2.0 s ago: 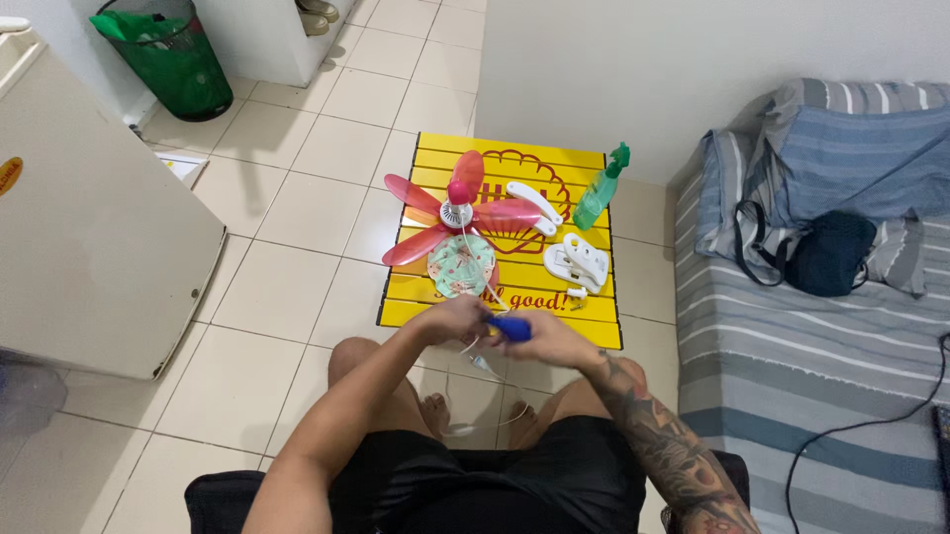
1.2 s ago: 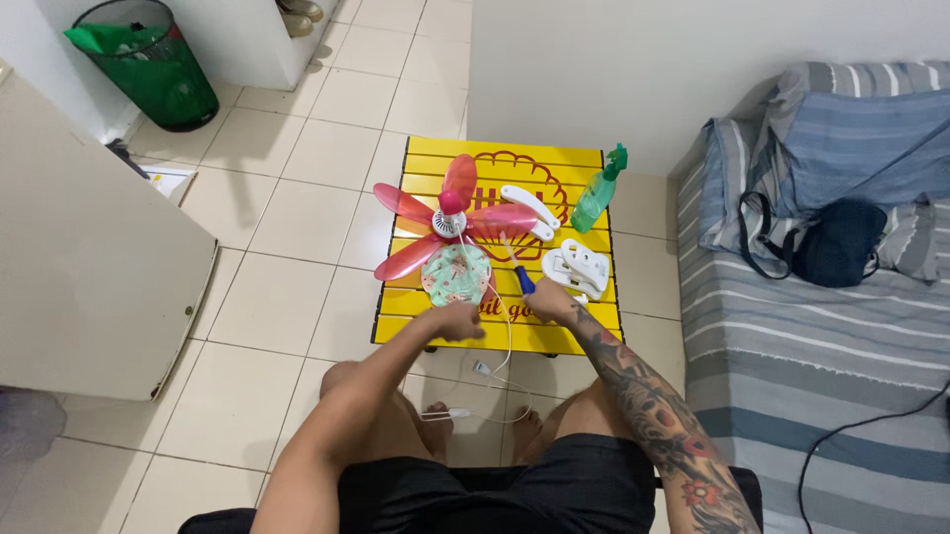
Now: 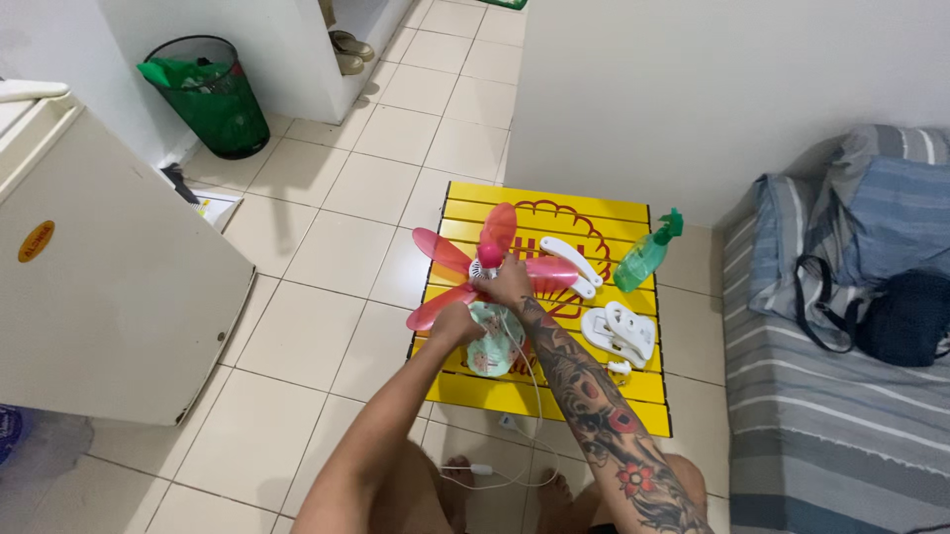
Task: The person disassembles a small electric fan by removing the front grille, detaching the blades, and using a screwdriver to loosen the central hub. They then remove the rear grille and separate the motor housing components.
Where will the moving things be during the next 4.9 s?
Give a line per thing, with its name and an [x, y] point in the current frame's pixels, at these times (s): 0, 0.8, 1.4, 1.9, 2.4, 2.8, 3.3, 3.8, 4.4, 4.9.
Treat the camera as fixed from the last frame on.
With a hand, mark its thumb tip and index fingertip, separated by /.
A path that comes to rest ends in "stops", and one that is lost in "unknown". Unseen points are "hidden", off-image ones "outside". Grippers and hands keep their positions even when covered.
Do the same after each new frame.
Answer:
small fan with pink blades: [487, 268] [486, 260] [483, 262] [494, 263] [530, 289] [555, 297] [537, 295] [539, 294] [541, 304] [518, 314]
light green patterned cloth: [493, 340] [420, 283] [454, 316] [465, 312] [488, 333] [452, 288] [492, 275] [492, 270] [428, 231] [531, 288]
left hand: [477, 332]/[466, 329] [411, 284]/[416, 271] [464, 277]/[465, 285] [467, 272]/[471, 273] [499, 291]/[506, 295] [437, 251]/[449, 265] [506, 304]/[512, 268] [509, 295]/[509, 257] [435, 236]/[429, 209] [506, 286]/[521, 266]
right hand: [473, 281]/[500, 255] [481, 263]/[497, 253] [480, 272]/[496, 253] [556, 272]/[563, 267] [562, 283]/[538, 273] [591, 283]/[551, 268] [570, 287]/[545, 276] [570, 283]/[546, 277] [573, 292]/[547, 280] [544, 296]/[520, 282]

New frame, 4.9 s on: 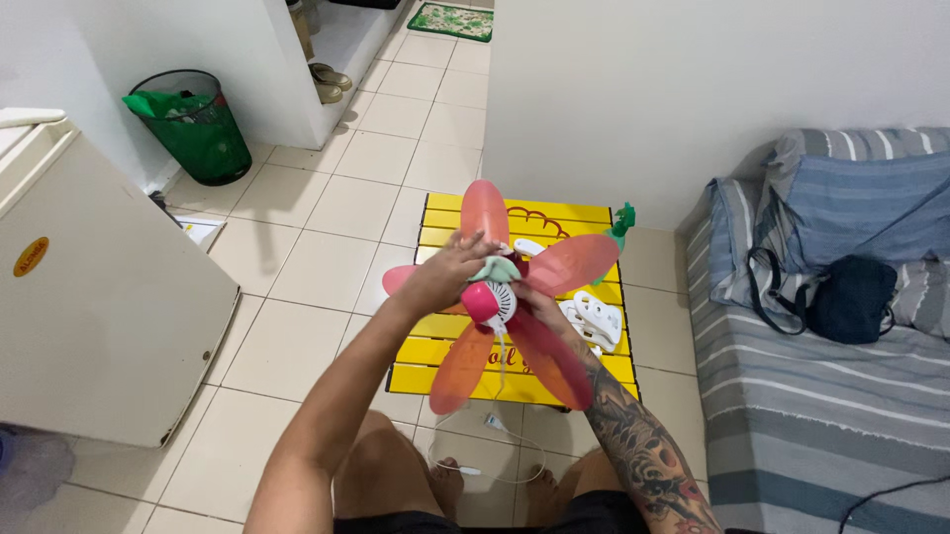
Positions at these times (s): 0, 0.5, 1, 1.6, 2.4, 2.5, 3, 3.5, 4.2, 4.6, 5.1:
small fan with pink blades: [491, 300] [494, 313] [496, 318] [496, 313] [506, 288] [508, 289] [513, 294] [513, 307] [517, 310] [521, 286] [523, 284]
light green patterned cloth: [497, 267] [470, 229] [463, 229] [425, 273] [414, 249] [413, 246] [405, 231] [454, 251] [459, 267] [456, 283] [470, 299]
left hand: [480, 279]/[492, 260] [468, 255]/[485, 234] [470, 259]/[478, 230] [479, 285]/[468, 282] [477, 289]/[469, 300] [475, 288]/[471, 300] [410, 245]/[414, 239] [467, 282]/[472, 253] [480, 298]/[473, 259] [487, 309]/[452, 282] [483, 303]/[462, 295]
right hand: [514, 284]/[493, 275] [514, 291]/[488, 290] [511, 322]/[490, 300] [516, 330]/[501, 305] [546, 283]/[508, 280] [556, 283]/[509, 278] [545, 285]/[507, 275] [545, 290]/[513, 281] [538, 291]/[511, 290] [556, 287]/[520, 264] [563, 277]/[511, 270]

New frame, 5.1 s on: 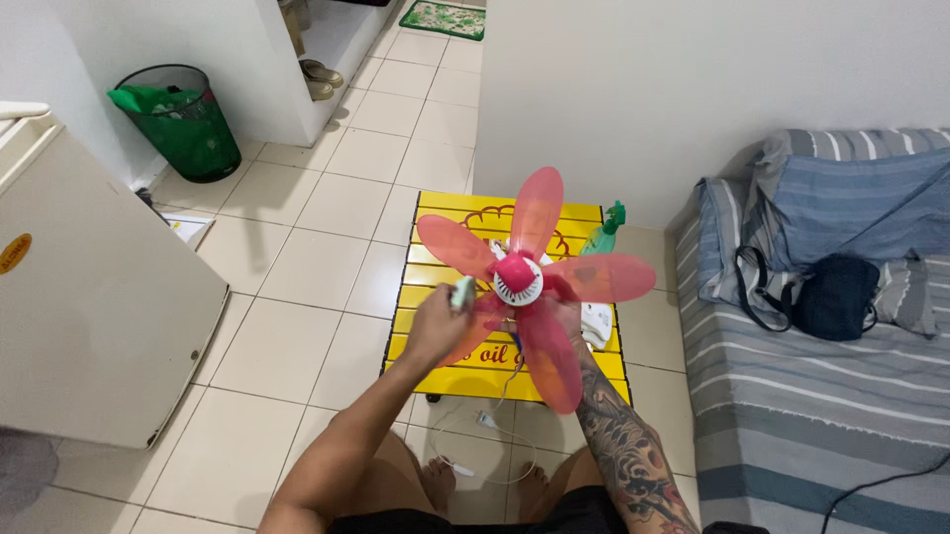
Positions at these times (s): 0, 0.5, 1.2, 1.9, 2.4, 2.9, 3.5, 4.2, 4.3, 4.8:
small fan with pink blades: [517, 279] [514, 295] [510, 300] [497, 288] [497, 285] [501, 283] [514, 285] [500, 274] [497, 275] [469, 277]
light green patterned cloth: [463, 294] [474, 267] [469, 266] [437, 256] [441, 270] [454, 275] [414, 269] [407, 307] [404, 302] [356, 265]
left hand: [477, 297]/[455, 290] [483, 303]/[485, 270] [480, 301]/[481, 277] [441, 268]/[447, 255] [467, 272]/[449, 261] [470, 298]/[455, 264] [419, 272]/[411, 256] [401, 268]/[410, 270] [397, 261]/[405, 262] [384, 255]/[388, 260]
right hand: [556, 272]/[504, 265] [547, 280]/[504, 272] [530, 284]/[498, 279] [512, 286]/[498, 286] [526, 284]/[511, 265] [532, 280]/[515, 260] [535, 275]/[514, 268] [504, 291]/[480, 280] [507, 293]/[483, 283] [522, 295]/[529, 263]

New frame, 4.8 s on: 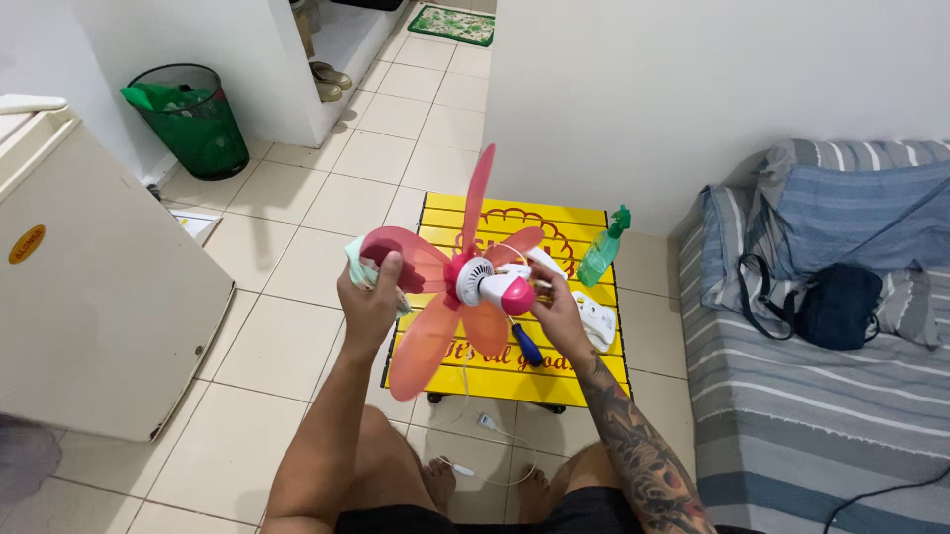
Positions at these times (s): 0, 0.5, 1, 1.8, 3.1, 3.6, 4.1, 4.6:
small fan with pink blades: [475, 280] [471, 280] [476, 290] [480, 290] [501, 286] [491, 297] [505, 297] [495, 313]
light green patterned cloth: [365, 266] [371, 262] [444, 291] [448, 286] [499, 318] [412, 233] [493, 293] [483, 276]
left hand: [393, 256]/[397, 261] [403, 256]/[404, 253] [467, 286]/[451, 280] [469, 282]/[456, 275] [507, 339]/[499, 296] [432, 245]/[423, 236] [498, 317]/[509, 294] [480, 289]/[486, 264]
right hand: [525, 299]/[533, 268] [502, 312]/[508, 283] [485, 327]/[491, 319] [500, 299]/[487, 301] [490, 329]/[491, 294] [499, 327]/[491, 315] [512, 323]/[518, 295] [526, 342]/[525, 318]

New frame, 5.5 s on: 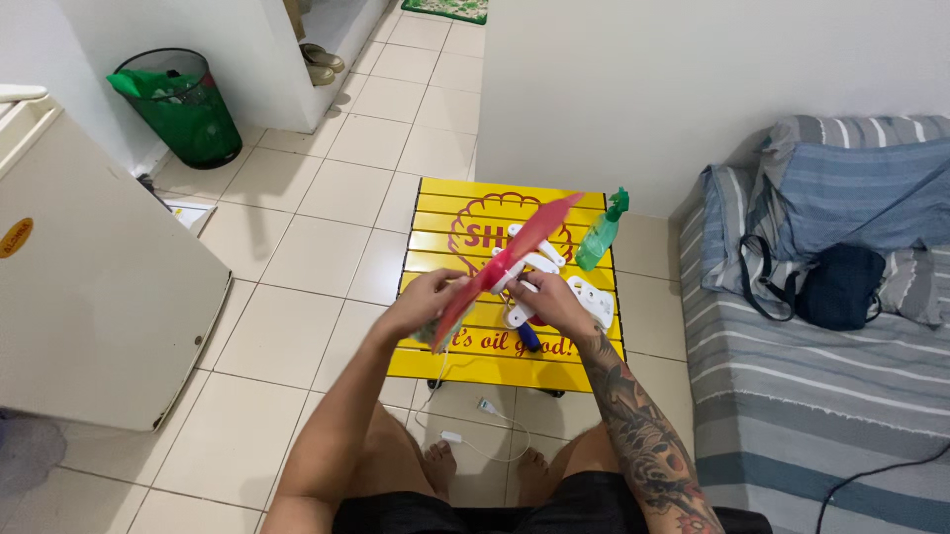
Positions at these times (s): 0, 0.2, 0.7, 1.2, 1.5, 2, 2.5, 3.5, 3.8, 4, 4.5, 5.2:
small fan with pink blades: [499, 274] [494, 280] [465, 282] [459, 287] [458, 304] [437, 304] [420, 252] [464, 270] [467, 270] [467, 270] [470, 269] [476, 278]
light green patterned cloth: [433, 331] [415, 329] [443, 336] [444, 339] [434, 351] [404, 354] [418, 313] [458, 331] [458, 331] [457, 332] hidden hidden
left hand: [467, 281]/[465, 277] [464, 287]/[471, 294] [461, 313]/[467, 298] [453, 315]/[461, 307] [446, 333]/[460, 311] [422, 331]/[436, 314] [419, 280]/[425, 270] [464, 299]/[463, 284] [465, 299]/[463, 295] [464, 300]/[461, 297] [465, 297]/[463, 293] [466, 308]/[460, 292]
right hand: [509, 284]/[506, 287] [502, 301]/[506, 294] [522, 273]/[516, 255] [490, 291]/[483, 271] [514, 255]/[515, 246] [536, 242]/[536, 234] [510, 324]/[503, 304] [518, 266]/[520, 268] [519, 280]/[524, 256] [520, 284]/[526, 253] [526, 280]/[528, 259] [549, 269]/[528, 284]

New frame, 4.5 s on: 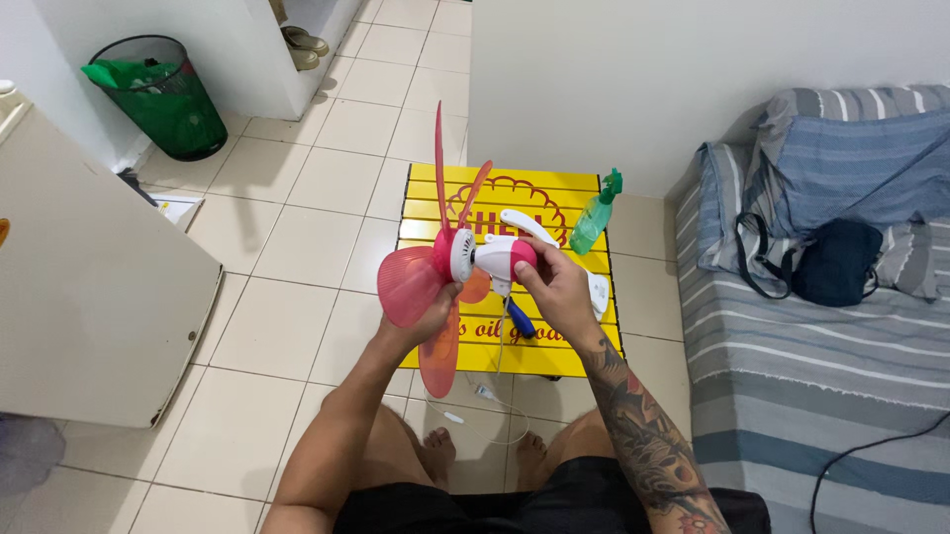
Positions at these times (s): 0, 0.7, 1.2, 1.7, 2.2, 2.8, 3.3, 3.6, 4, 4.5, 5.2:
small fan with pink blades: [462, 255] [468, 264] [464, 268] [465, 267] [482, 250] [476, 257] [472, 254] [472, 258] [467, 254] [464, 253] [441, 243]
light green patterned cloth: hidden hidden hidden hidden [418, 298] [396, 283] stops
left hand: [457, 284]/[455, 280] [458, 295]/[452, 279] [460, 294]/[458, 280] [463, 290]/[452, 284] [426, 276]/[422, 272] [457, 276]/[440, 228] [478, 284]/[462, 225] [485, 288]/[423, 213] [473, 281]/[435, 218] [465, 278]/[442, 230] [454, 266]/[417, 227]
right hand: [518, 265]/[520, 243] [542, 253]/[521, 269] [535, 254]/[518, 269] [503, 265]/[504, 250] [529, 243]/[520, 238] [524, 236]/[509, 236] [522, 232]/[507, 234] [521, 231]/[503, 234] [516, 230]/[500, 229] [539, 236]/[513, 244] [509, 319]/[524, 309]

